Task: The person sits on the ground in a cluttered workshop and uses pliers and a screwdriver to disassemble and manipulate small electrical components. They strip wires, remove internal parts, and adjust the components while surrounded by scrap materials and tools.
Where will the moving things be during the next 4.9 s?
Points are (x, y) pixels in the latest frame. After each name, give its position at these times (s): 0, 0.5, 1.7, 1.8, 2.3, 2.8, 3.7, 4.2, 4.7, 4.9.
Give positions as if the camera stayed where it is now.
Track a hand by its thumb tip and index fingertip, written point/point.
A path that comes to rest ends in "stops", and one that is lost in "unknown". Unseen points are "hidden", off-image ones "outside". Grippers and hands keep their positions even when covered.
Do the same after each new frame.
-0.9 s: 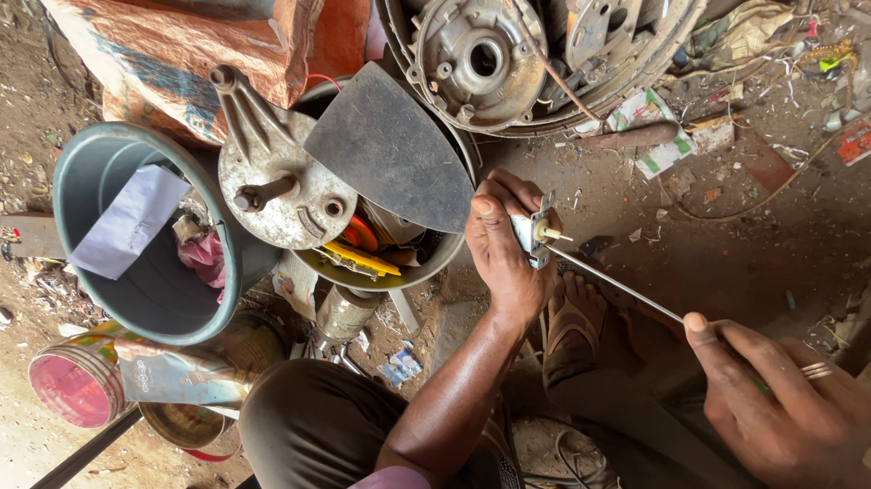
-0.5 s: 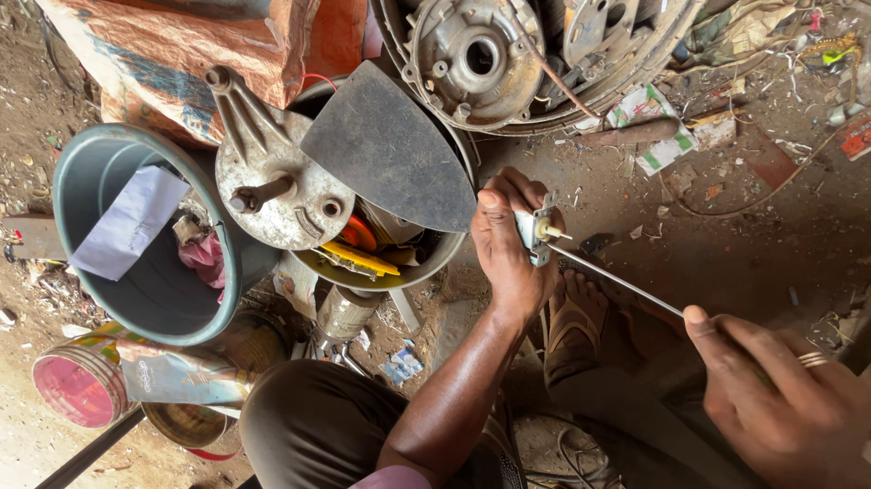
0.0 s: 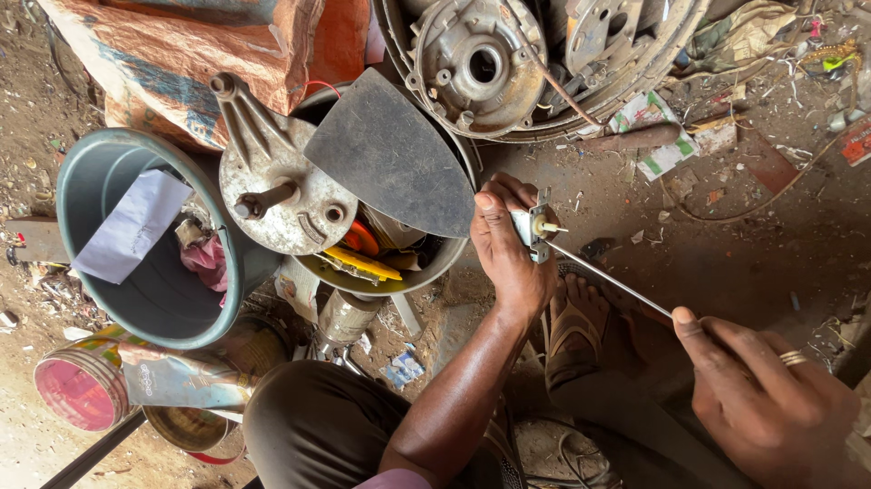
long flathead screwdriver: (651, 303) (680, 309) (684, 313) (686, 313) (666, 317) (698, 304) (627, 278) (691, 239) (648, 201) (648, 206)
small electric motor body with shaft: (525, 225) (550, 239) (572, 244) (572, 245) (559, 239) (567, 237) (613, 267) (575, 252) (554, 240) (553, 244)
small metal motor end bracket: (542, 225) (567, 242) (584, 247) (584, 248) (567, 239) (581, 239) (624, 278) (684, 276) (638, 240) (638, 251)
left hand: (479, 200)/(517, 213) (513, 195)/(551, 227) (570, 213)/(612, 216) (571, 214)/(609, 219) (547, 212)/(576, 220) (548, 200)/(597, 198) (601, 225)/(620, 250) (559, 200)/(574, 232) (550, 208)/(564, 229) (555, 217)/(561, 227)
right hand: (709, 347)/(682, 312) (729, 349)/(724, 330) (755, 355)/(735, 335) (760, 356)/(743, 335) (730, 363)/(744, 372) (715, 334)/(724, 314) (610, 312)/(648, 248) (682, 305)/(707, 244) (648, 262)/(639, 213) (657, 272)/(638, 224)

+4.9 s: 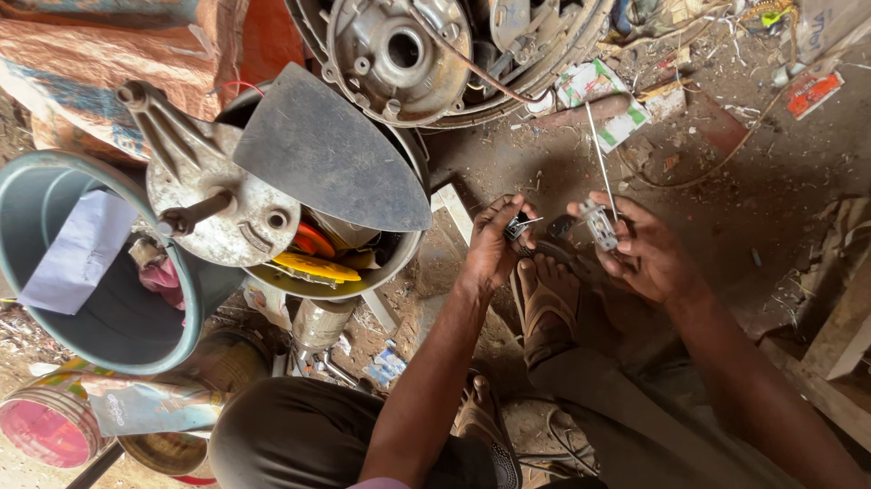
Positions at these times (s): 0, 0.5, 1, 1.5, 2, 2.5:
long flathead screwdriver: (606, 179) (590, 167) (599, 182) (586, 183) (683, 189) (731, 193)
small electric motor body with shaft: (517, 227) (503, 224) (511, 226) (506, 226) (560, 245) (567, 256)
small metal motor end bracket: (600, 225) (585, 206) (589, 225) (591, 208) (617, 251) (634, 265)
left hand: (516, 199)/(523, 209) (506, 202)/(511, 205) (517, 206)/(523, 206) (512, 204)/(521, 209) (596, 255)/(603, 242) (610, 270)/(620, 258)
right hand: (620, 245)/(598, 198) (591, 223)/(588, 188) (595, 243)/(593, 201) (589, 217)/(593, 200) (634, 257)/(645, 233) (659, 286)/(671, 256)

